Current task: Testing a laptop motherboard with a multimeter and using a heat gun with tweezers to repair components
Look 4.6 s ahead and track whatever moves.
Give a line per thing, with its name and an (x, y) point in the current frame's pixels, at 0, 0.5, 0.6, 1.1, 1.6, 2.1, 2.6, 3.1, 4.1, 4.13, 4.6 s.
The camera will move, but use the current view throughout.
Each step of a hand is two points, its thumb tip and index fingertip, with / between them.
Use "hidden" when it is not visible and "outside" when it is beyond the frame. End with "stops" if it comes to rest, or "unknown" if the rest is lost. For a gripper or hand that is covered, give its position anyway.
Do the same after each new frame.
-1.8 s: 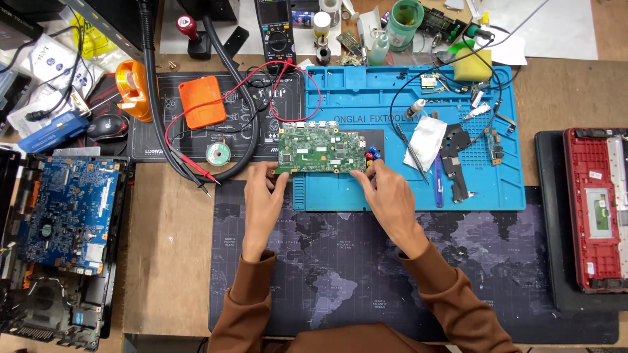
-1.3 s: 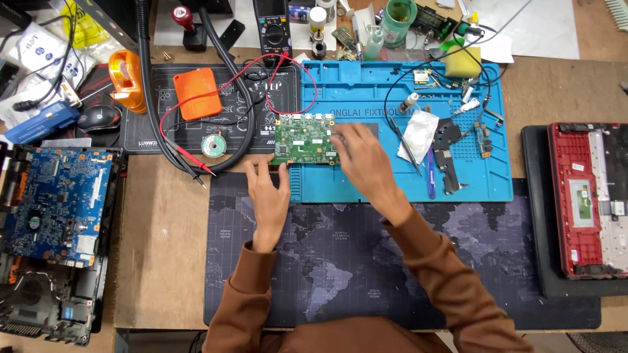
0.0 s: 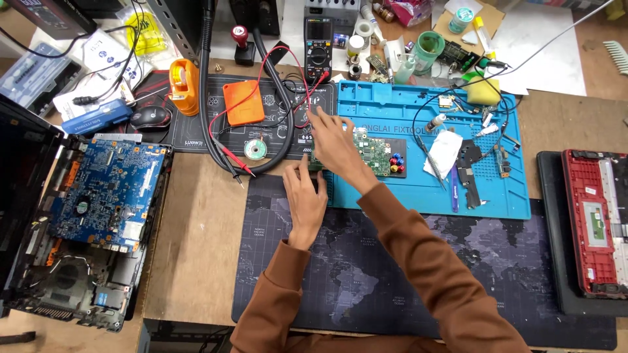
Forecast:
small amber flux bottle with white cap: (436, 123) (436, 123) (436, 123) (441, 129) (391, 165) (382, 169) stops
left hand: (318, 173)/(308, 157) (324, 171)/(313, 154) (335, 170)/(325, 154) (342, 142)/(335, 136) (311, 151)/(313, 146) (314, 149)/(314, 148) stops
right hand: (317, 132)/(308, 115) (392, 145)/(388, 134) (431, 135)/(435, 125) (434, 127)/(442, 117) (384, 166)/(390, 154) (382, 175)/(379, 160) (380, 175)/(377, 162) stops

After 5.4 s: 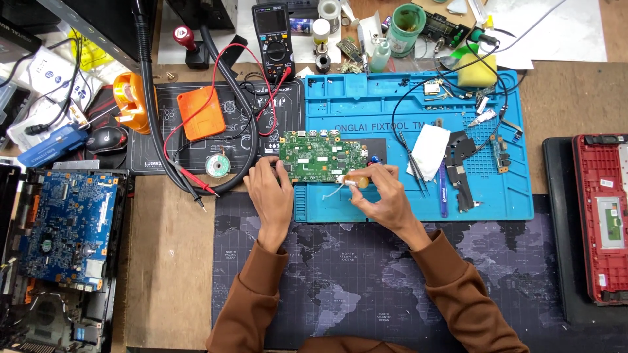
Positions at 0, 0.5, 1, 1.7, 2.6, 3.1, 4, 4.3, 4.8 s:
small amber flux bottle with white cap: (356, 180) (354, 183) (356, 181) (371, 163) (422, 117) stops
red and black multimeter probes: (195, 182) (195, 182) (195, 182) (195, 182) (195, 182) (189, 176) (186, 97) (175, 52) (270, 53)
left hand: (278, 163)/(279, 162) (278, 163)/(279, 162) (278, 163)/(278, 162) (279, 162)/(276, 156) (299, 165)/(290, 157) (219, 165)/(203, 158) (213, 111)/(194, 75) (212, 67)/(162, 21) (279, 64)/(280, 20)
right hand: (351, 187)/(347, 175) (350, 188)/(346, 177) (351, 186)/(348, 175) (370, 169)/(375, 150) (436, 127)/(438, 100) (401, 168)/(404, 153) (413, 170)/(412, 144) stops

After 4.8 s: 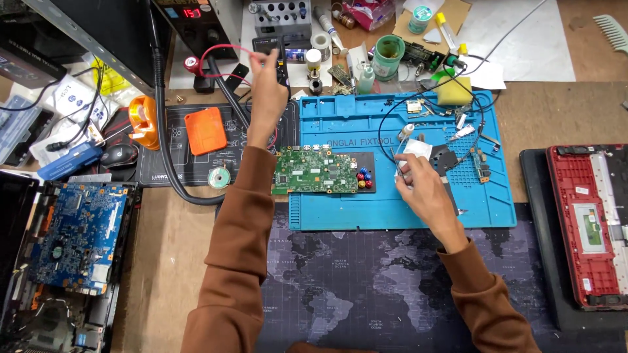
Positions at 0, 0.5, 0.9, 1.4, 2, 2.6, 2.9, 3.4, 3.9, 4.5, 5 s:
red and black multimeter probes: (269, 76) (279, 105) (276, 107) (276, 117) stops
metal tweezers: (401, 174) (402, 174) (403, 173) (373, 138) (233, 172) (250, 216) (281, 234) (294, 256) (316, 230) (367, 202) (452, 176)
black heat gun with hose: (155, 34) (155, 34) (155, 34) (155, 34) (155, 34) (154, 33) (140, 23) (129, 52) (188, 120) (360, 204) (434, 178)
left hand: (277, 86)/(277, 49) (281, 95)/(288, 42) (294, 98)/(300, 86) (268, 103)/(265, 88) (171, 84)/(159, 71) (161, 49)/(160, 56) (145, 36)/(145, 41) (131, 108)/(129, 114) (154, 176)/(146, 166) (327, 226)/(321, 214) (234, 187)/(227, 188)
right hand: (398, 177)/(395, 158) (399, 179)/(397, 157) (400, 178)/(401, 153) (370, 152)/(376, 141) (230, 173)/(229, 183) (246, 222)/(239, 216) (271, 231)/(278, 230) (286, 242)/(275, 240) (305, 227)/(294, 222) (340, 208)/(339, 194) (396, 170)/(420, 168)

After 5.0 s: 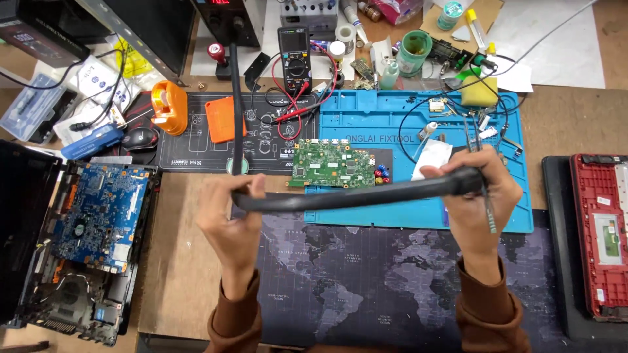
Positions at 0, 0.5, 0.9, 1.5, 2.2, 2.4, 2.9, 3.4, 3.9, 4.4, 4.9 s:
metal tweezers: (483, 181) (386, 171) (336, 206) (434, 172) (432, 177) (423, 174) (369, 124) (360, 121) stops
black heat gun with hose: (465, 182) (364, 173) (312, 207) (279, 191) (283, 152) (280, 144) (280, 104) (288, 94) (291, 95) (287, 92) (285, 93)
left hand: (260, 181)/(254, 181) (366, 213)/(354, 173) (305, 207)/(303, 180) (305, 186)/(277, 180) (297, 143)/(275, 138) (291, 134)/(270, 130) (289, 91)/(266, 86) (309, 89)/(294, 82) (314, 90)/(299, 84) (307, 87)/(292, 82) (304, 87)/(290, 83)
right hand: (422, 171)/(447, 171) (339, 179)/(355, 169) (300, 218)/(305, 190) (414, 165)/(413, 163) (419, 170)/(416, 165) (413, 172)/(411, 166) (358, 125)/(362, 121) (349, 123)/(354, 119) stops

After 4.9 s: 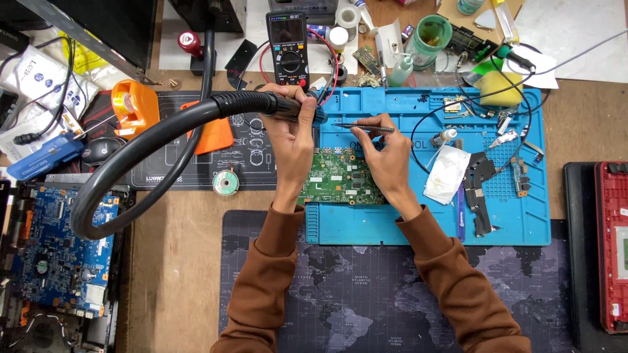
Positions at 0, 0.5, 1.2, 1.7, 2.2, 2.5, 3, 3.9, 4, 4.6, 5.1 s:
metal tweezers: (365, 127) (375, 132) (397, 196) (381, 199) stops
black heat gun with hose: (286, 107) (282, 109) (325, 183) (320, 189) stops
left hand: (309, 96)/(291, 92) (305, 96)/(284, 92) (350, 177)/(336, 166) (351, 192)/(347, 190) (348, 189)/(340, 183) (353, 194)/(349, 190) (351, 192)/(346, 187) stops
right hand: (354, 129)/(357, 124) (360, 133)/(364, 128) (385, 197)/(383, 193) (372, 199)/(369, 197) (370, 203)/(373, 199) (369, 204)/(373, 200) (369, 203)/(374, 199) (373, 200)/(376, 196) (372, 199)/(375, 196) stops

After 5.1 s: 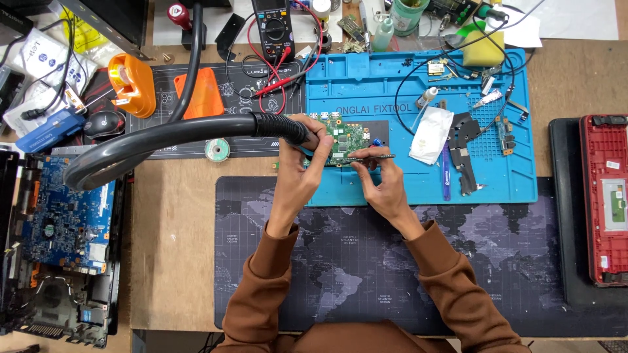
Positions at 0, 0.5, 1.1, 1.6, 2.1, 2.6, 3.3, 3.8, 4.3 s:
metal tweezers: (364, 158) (364, 156) (364, 157) (364, 156) (374, 154) (385, 143) (355, 74) (351, 73) (349, 72)
black heat gun with hose: (296, 132) (297, 131) (298, 132) (298, 132) (298, 132) (293, 130) (263, 73) stops
left hand: (327, 137)/(320, 130) (327, 136)/(320, 128) (328, 136)/(322, 130) (328, 136)/(324, 132) (328, 139)/(323, 134) (322, 132)/(316, 126) (278, 58)/(254, 55) (282, 58)/(261, 57) (276, 57)/(253, 54)
right hand: (353, 161)/(357, 158) (355, 160)/(357, 156) (353, 161)/(357, 157) (354, 161)/(358, 157) (363, 154)/(365, 151) (375, 143)/(378, 139) (346, 79)/(350, 72) (343, 77)/(346, 71) (342, 76)/(344, 70)

